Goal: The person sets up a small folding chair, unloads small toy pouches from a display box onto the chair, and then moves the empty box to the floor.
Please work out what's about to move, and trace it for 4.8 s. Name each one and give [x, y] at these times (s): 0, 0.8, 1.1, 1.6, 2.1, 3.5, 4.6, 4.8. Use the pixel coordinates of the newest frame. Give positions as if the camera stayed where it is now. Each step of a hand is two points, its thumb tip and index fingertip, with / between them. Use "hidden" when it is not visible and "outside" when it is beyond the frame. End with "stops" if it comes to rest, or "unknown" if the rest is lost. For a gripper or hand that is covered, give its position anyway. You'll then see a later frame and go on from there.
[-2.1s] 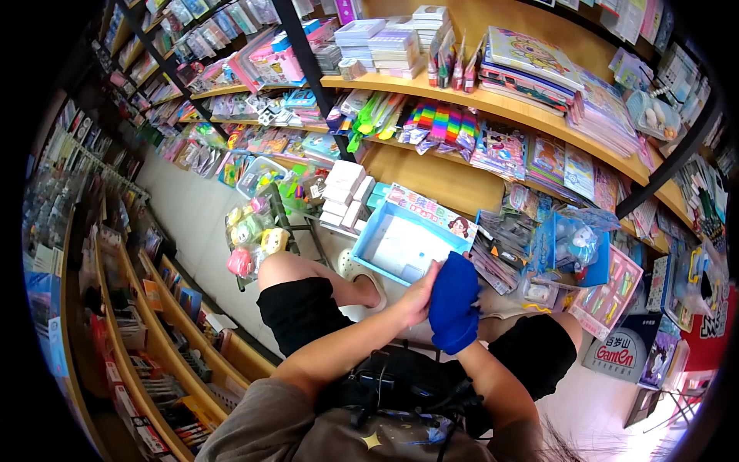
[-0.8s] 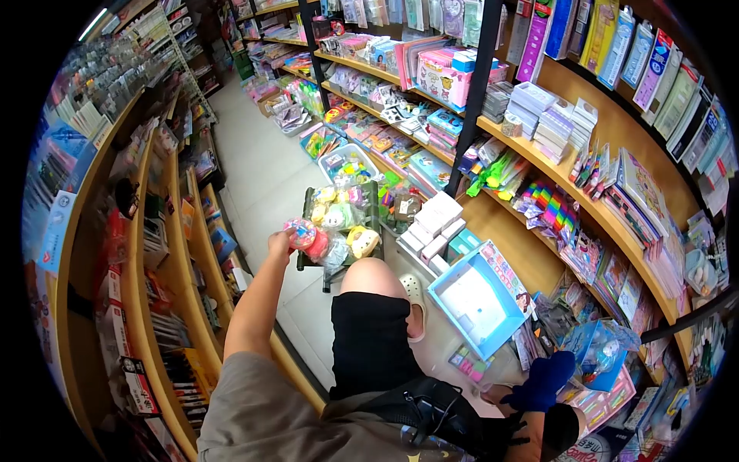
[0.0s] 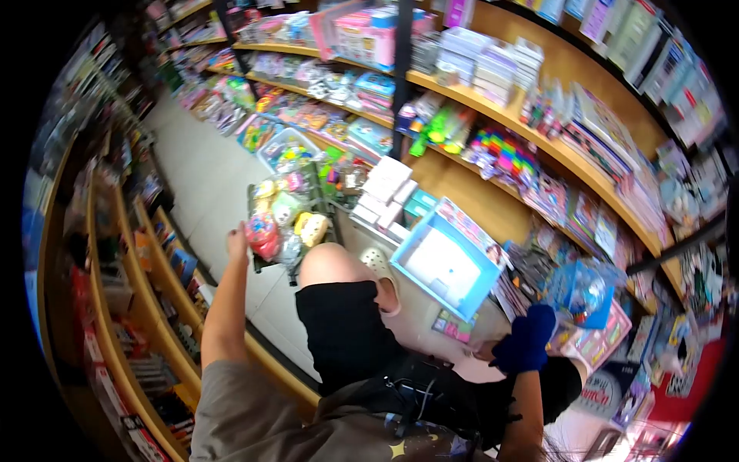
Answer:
light blue cardboard display box: [449, 259] [449, 259] [449, 259] [450, 260] [450, 245] [622, 429] outside outside
dark blue cloth: [525, 341] [484, 361] [456, 336] [450, 332] [444, 328] [457, 358] [520, 395] [526, 405]
left hand: [241, 221]/[237, 228] [458, 359]/[459, 351] [461, 346]/[459, 344] [459, 351]/[458, 348] [459, 346]/[458, 344] [473, 362]/[472, 359] [520, 384]/[518, 383] [529, 394]/[527, 394]
right hand: [525, 321]/[530, 315] [463, 361]/[463, 347] [478, 322]/[479, 322] [470, 299]/[467, 301] [462, 294]/[455, 294] [592, 456]/[583, 455] outside outside

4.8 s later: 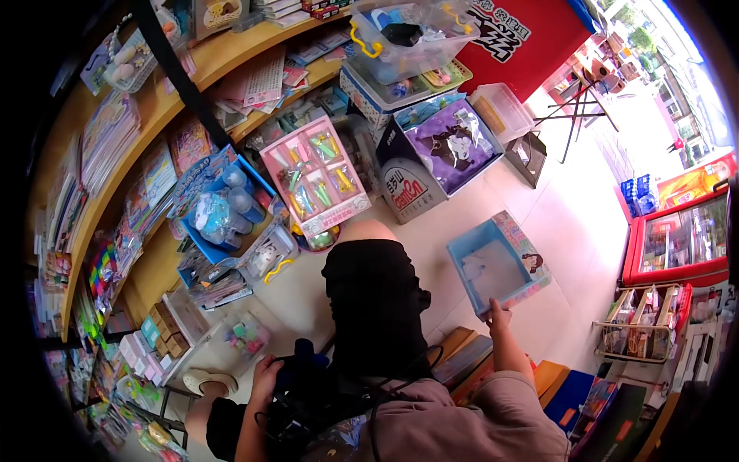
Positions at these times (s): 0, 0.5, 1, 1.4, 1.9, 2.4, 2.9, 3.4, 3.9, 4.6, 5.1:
light blue cardboard display box: [498, 264] [516, 261] [521, 253] [536, 238] [564, 219] [568, 143] [556, 141] [552, 146] [552, 152] [551, 158] [554, 160]
dark blue cloth: [300, 364] [310, 356] [290, 358] [343, 243] [541, 207] [495, 216] [501, 215] [493, 207] [500, 213] [502, 220] [502, 223]
left hand: [282, 361]/[283, 362] [285, 360]/[284, 352] [263, 343]/[262, 344] [317, 233]/[312, 242] [541, 206]/[534, 208] [519, 232]/[510, 232] [519, 225]/[507, 228] [522, 220]/[513, 223] [520, 225]/[510, 226] [522, 233]/[513, 233] [523, 238]/[514, 238]
right hand: [492, 299]/[498, 304] [510, 292]/[519, 296] [513, 284]/[524, 288] [526, 272]/[538, 278] [552, 246]/[564, 256] [555, 173]/[576, 178] [540, 168]/[560, 172] [538, 173]/[557, 177] [541, 180]/[562, 183] [543, 186]/[564, 187] [544, 186]/[565, 188]

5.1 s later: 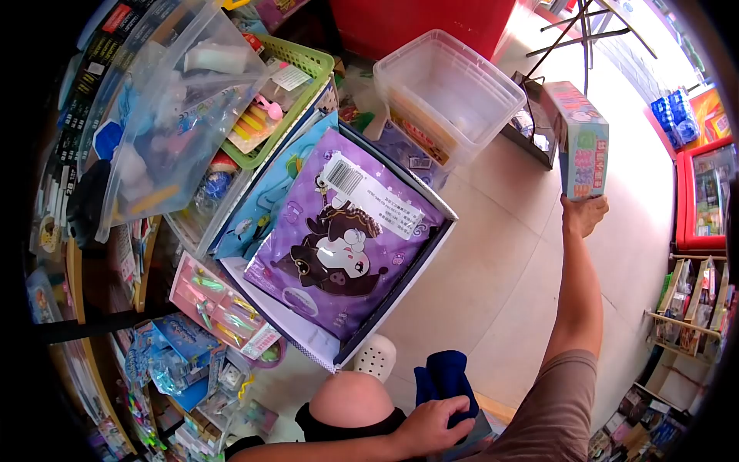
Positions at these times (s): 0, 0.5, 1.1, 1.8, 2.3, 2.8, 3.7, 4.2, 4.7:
light blue cardboard display box: [577, 141] [573, 137] [541, 245] [483, 282] [484, 283] [496, 276] [486, 275] [482, 305] [386, 446]
dark blue cloth: [446, 383] [444, 388] [449, 398] [442, 414] [445, 412] [444, 418] [452, 425] [423, 435] [362, 454]
left hand: [475, 421]/[460, 417] [475, 426]/[461, 421] [472, 435]/[457, 431] [461, 445]/[445, 439] [462, 446]/[448, 440] [464, 452]/[449, 448] [467, 459]/[452, 455] [455, 461]/[440, 456] [379, 461]/[373, 439]
right hand: [565, 196]/[601, 196] [563, 196]/[598, 197] [539, 304]/[547, 302] [503, 333]/[505, 330] [487, 330]/[489, 326] [484, 325]/[489, 320] [475, 321]/[479, 318] [465, 338]/[458, 334] [393, 399]/[368, 398]

